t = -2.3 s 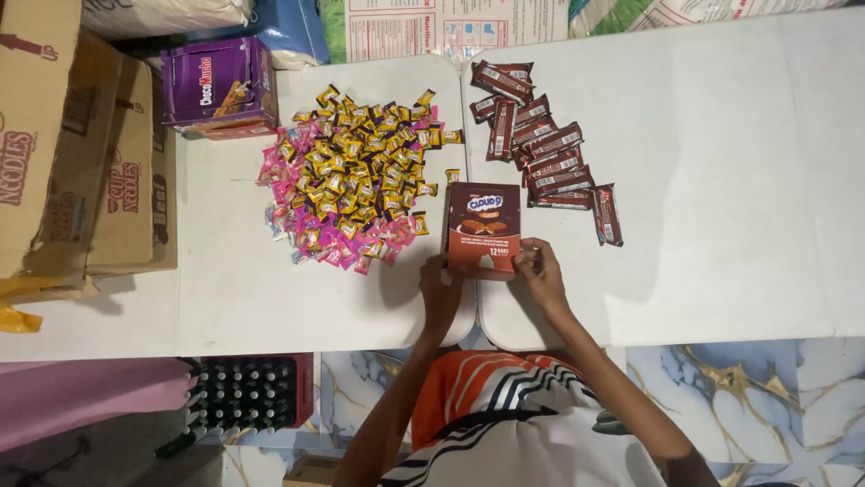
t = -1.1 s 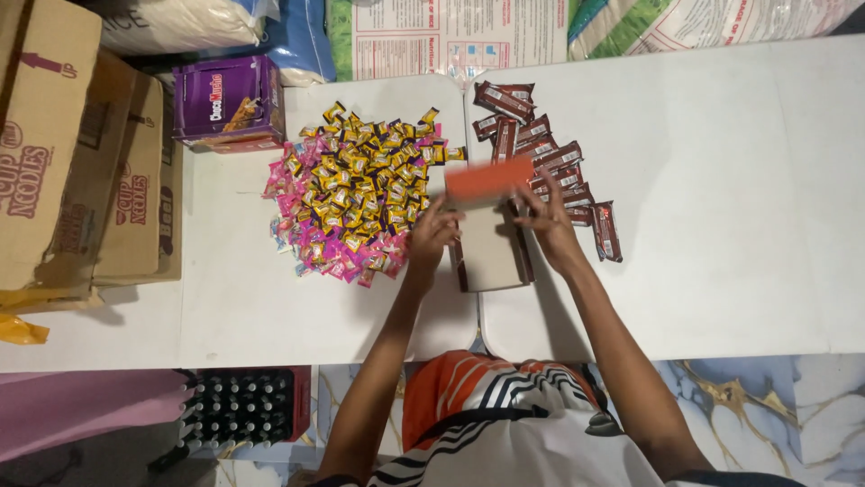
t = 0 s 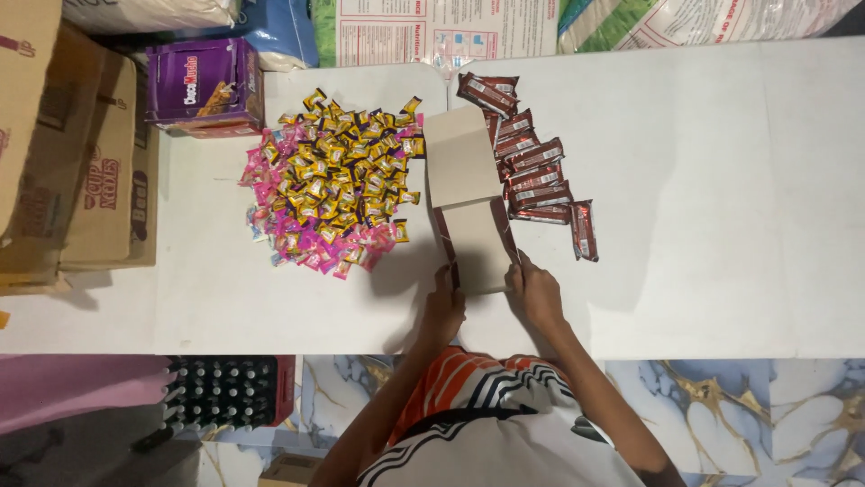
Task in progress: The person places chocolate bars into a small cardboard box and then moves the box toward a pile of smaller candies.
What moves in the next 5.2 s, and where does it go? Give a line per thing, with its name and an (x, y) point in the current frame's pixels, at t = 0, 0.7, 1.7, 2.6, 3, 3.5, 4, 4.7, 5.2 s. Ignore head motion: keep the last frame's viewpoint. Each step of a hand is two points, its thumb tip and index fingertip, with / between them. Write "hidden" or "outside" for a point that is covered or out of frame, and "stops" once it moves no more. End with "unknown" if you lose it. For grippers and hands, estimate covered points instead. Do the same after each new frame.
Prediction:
Cloud 9 cardboard box: (474, 237) (489, 276) (443, 256) stops
brown chocolate bar: (542, 214) (542, 214) (542, 214) (541, 229) (472, 248) (423, 263) (435, 274) (452, 288) (451, 296)
brown chocolate bar: (541, 196) (541, 196) (541, 196) (530, 214) (529, 220) (523, 221) (513, 241) (483, 243) (455, 255)
left hand: (459, 292)/(446, 266) (460, 264)/(453, 256) (415, 250)/(403, 231) (498, 258)/(498, 237) (464, 245)/(469, 235) (408, 250)/(415, 251) (429, 267)/(423, 267) (473, 319)/(460, 268) (452, 301)/(456, 293)
right hand: (518, 266)/(516, 259) (526, 277)/(530, 268) (480, 250)/(489, 229) (527, 232)/(530, 216) (481, 264)/(475, 242) (518, 241)/(530, 210) (509, 257)/(525, 236) (475, 258)/(491, 236) (454, 274)/(463, 246)

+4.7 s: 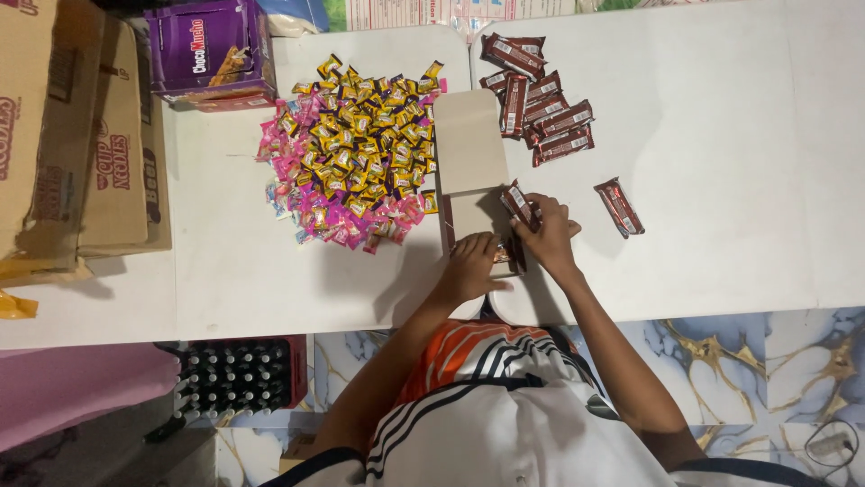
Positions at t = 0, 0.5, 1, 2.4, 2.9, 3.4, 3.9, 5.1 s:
brown chocolate bar: (492, 254) (486, 263) (479, 269) (474, 260) stops
brown chocolate bar: (520, 207) (495, 220) (476, 235) (477, 238) (468, 240) stops
brown chocolate bar: (619, 208) (619, 208) (619, 208) (619, 208) (623, 205) (607, 202) (553, 208) (492, 212)
brown chocolate bar: (562, 146) (562, 146) (562, 146) (562, 146) (562, 146) (562, 146) (562, 146) (558, 197)
left hand: (510, 285)/(495, 235) (484, 269)/(486, 261) (478, 289)/(475, 267) (468, 274)/(463, 224) (540, 224)/(540, 199) (572, 223)/(571, 212) (546, 200)/(542, 196) (474, 225)/(482, 219)
right hand: (511, 223)/(527, 200) (492, 240)/(499, 211) (478, 253)/(476, 225) (488, 249)/(477, 223) (591, 212)/(595, 193) (607, 209)/(621, 193) (573, 170)/(556, 186) (555, 208)/(556, 190)

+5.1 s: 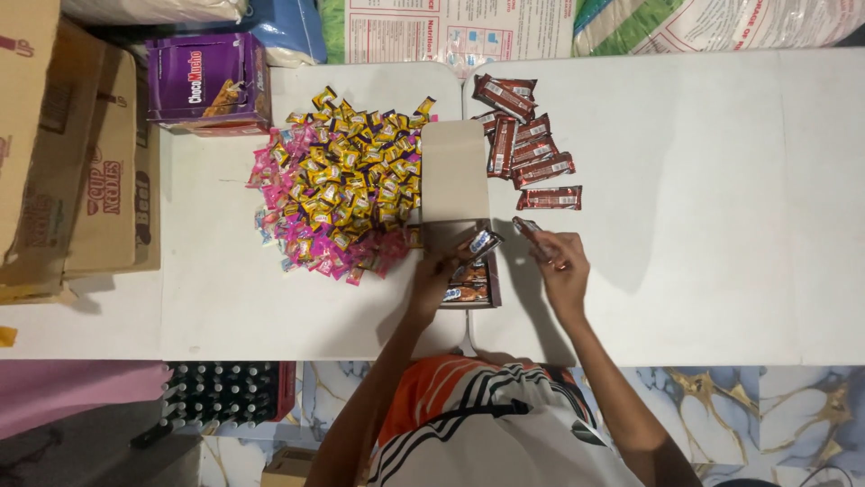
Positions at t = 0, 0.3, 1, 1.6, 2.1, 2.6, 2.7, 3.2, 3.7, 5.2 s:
brown chocolate bar: (474, 249) (486, 254) (414, 254) (379, 270) (405, 265) (430, 252) (433, 248) (447, 241) (447, 236) (454, 233)
brown chocolate bar: (537, 241) (473, 270) (429, 269) (446, 251) hidden hidden hidden hidden hidden (455, 256)
left hand: (455, 262)/(464, 256) (456, 266)/(468, 272) (406, 279)/(413, 267) (373, 287)/(368, 268) (397, 274)/(392, 256) (417, 260)/(414, 240) (414, 259)/(408, 234) (469, 292)/(452, 263) (482, 291)/(455, 258) (451, 285)/(454, 280)
right hand: (532, 252)/(534, 235) (478, 292)/(468, 269) (425, 278)/(434, 253) (460, 259)/(447, 238) (440, 265)/(423, 234) (434, 268)/(424, 244) (440, 259)/(434, 237) (453, 247)/(452, 227) (456, 255)/(442, 240) (473, 284)/(465, 269)

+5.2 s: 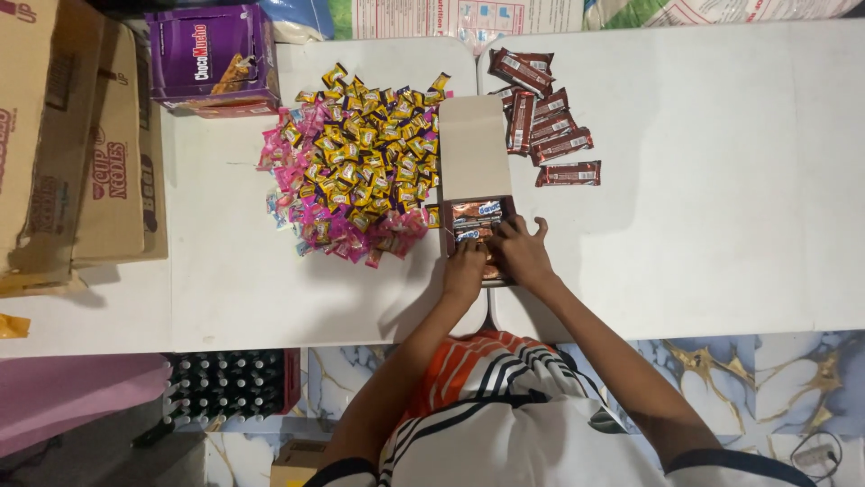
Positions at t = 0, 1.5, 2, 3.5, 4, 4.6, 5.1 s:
brown chocolate bar: (569, 174) (571, 171) (549, 183) (451, 216) (447, 228) (444, 237) (422, 225)
brown chocolate bar: (562, 146) (562, 146) (562, 146) (532, 208) (492, 234) (478, 256) (484, 258)
left hand: (476, 262)/(478, 257) (556, 213)/(561, 203) (552, 176)/(550, 175) (449, 219)/(460, 214) (464, 238)/(460, 232) (467, 246)/(464, 249) (441, 239)/(442, 234)
right hand: (499, 260)/(490, 245) (572, 187)/(579, 158) (562, 171)/(547, 172) (551, 201)/(527, 197) (497, 230)/(496, 232) (475, 269)/(478, 243) (492, 271)/(493, 243)

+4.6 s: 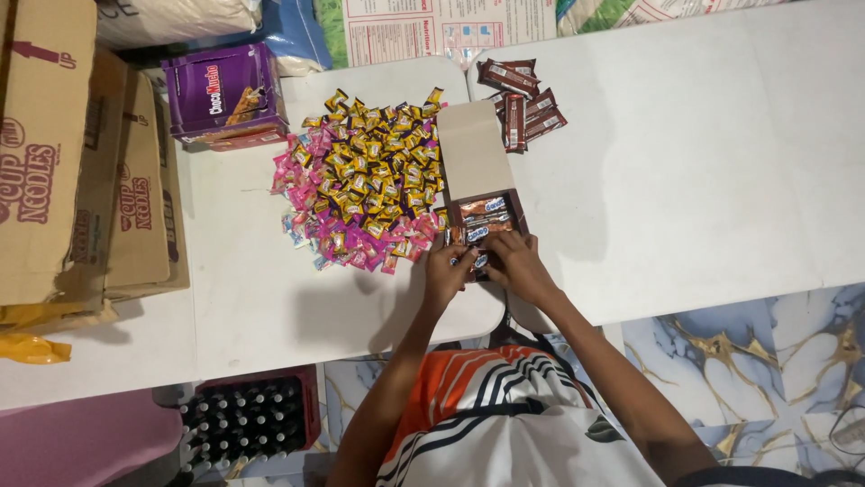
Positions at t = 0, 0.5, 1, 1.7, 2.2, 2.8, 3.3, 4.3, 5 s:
brown chocolate bar: (453, 245) (430, 236) (473, 240) (483, 246) (487, 246) (495, 244) (498, 251) stops
brown chocolate bar: (487, 260) (492, 262) (500, 272) stops
left hand: (476, 251)/(472, 255) (449, 247)/(450, 243) (475, 246)/(455, 217) (478, 237)/(471, 220) (473, 247)/(470, 219) (512, 274)/(495, 234) (512, 282)/(495, 239) (505, 181)/(506, 170) (497, 163)/(503, 154)
right hand: (486, 272)/(485, 247) (502, 273)/(499, 247) (495, 250)/(494, 235) (504, 246)/(487, 211) (493, 254)/(491, 233) (506, 260)/(502, 227) (521, 263)/(520, 232) (533, 181)/(533, 167) (503, 135)/(517, 115)

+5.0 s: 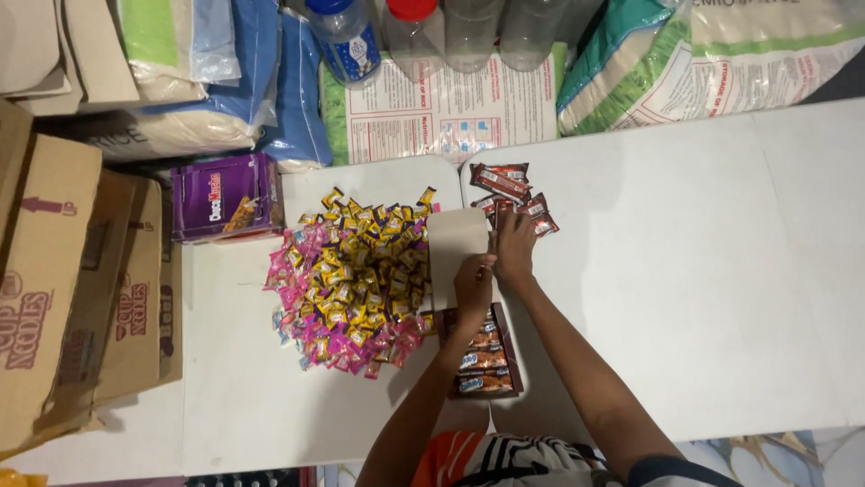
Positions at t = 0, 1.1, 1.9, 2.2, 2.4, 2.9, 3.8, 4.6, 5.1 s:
brown chocolate bar: (504, 221) (478, 243) (481, 266) (491, 300) (480, 301) (464, 333) (413, 350) (450, 332) (460, 322)
brown chocolate bar: (500, 184) (500, 184) (517, 213) (510, 256) (501, 278) (494, 329) (462, 337) (456, 368) (456, 368)
left hand: (485, 266)/(491, 258) (463, 245)/(462, 244) (466, 254)/(470, 252) (467, 277)/(493, 272) (470, 286)/(470, 272) (491, 346)/(475, 325) (405, 340)/(407, 341) (442, 325)/(440, 318) (436, 324)/(432, 318)
right hand: (494, 234)/(508, 215) (505, 204)/(506, 201) (527, 210)/(519, 199) (525, 255)/(517, 251) (511, 284)/(512, 280) (509, 321)/(501, 321) (475, 341)/(460, 319) (458, 357)/(455, 326) (471, 341)/(460, 317)

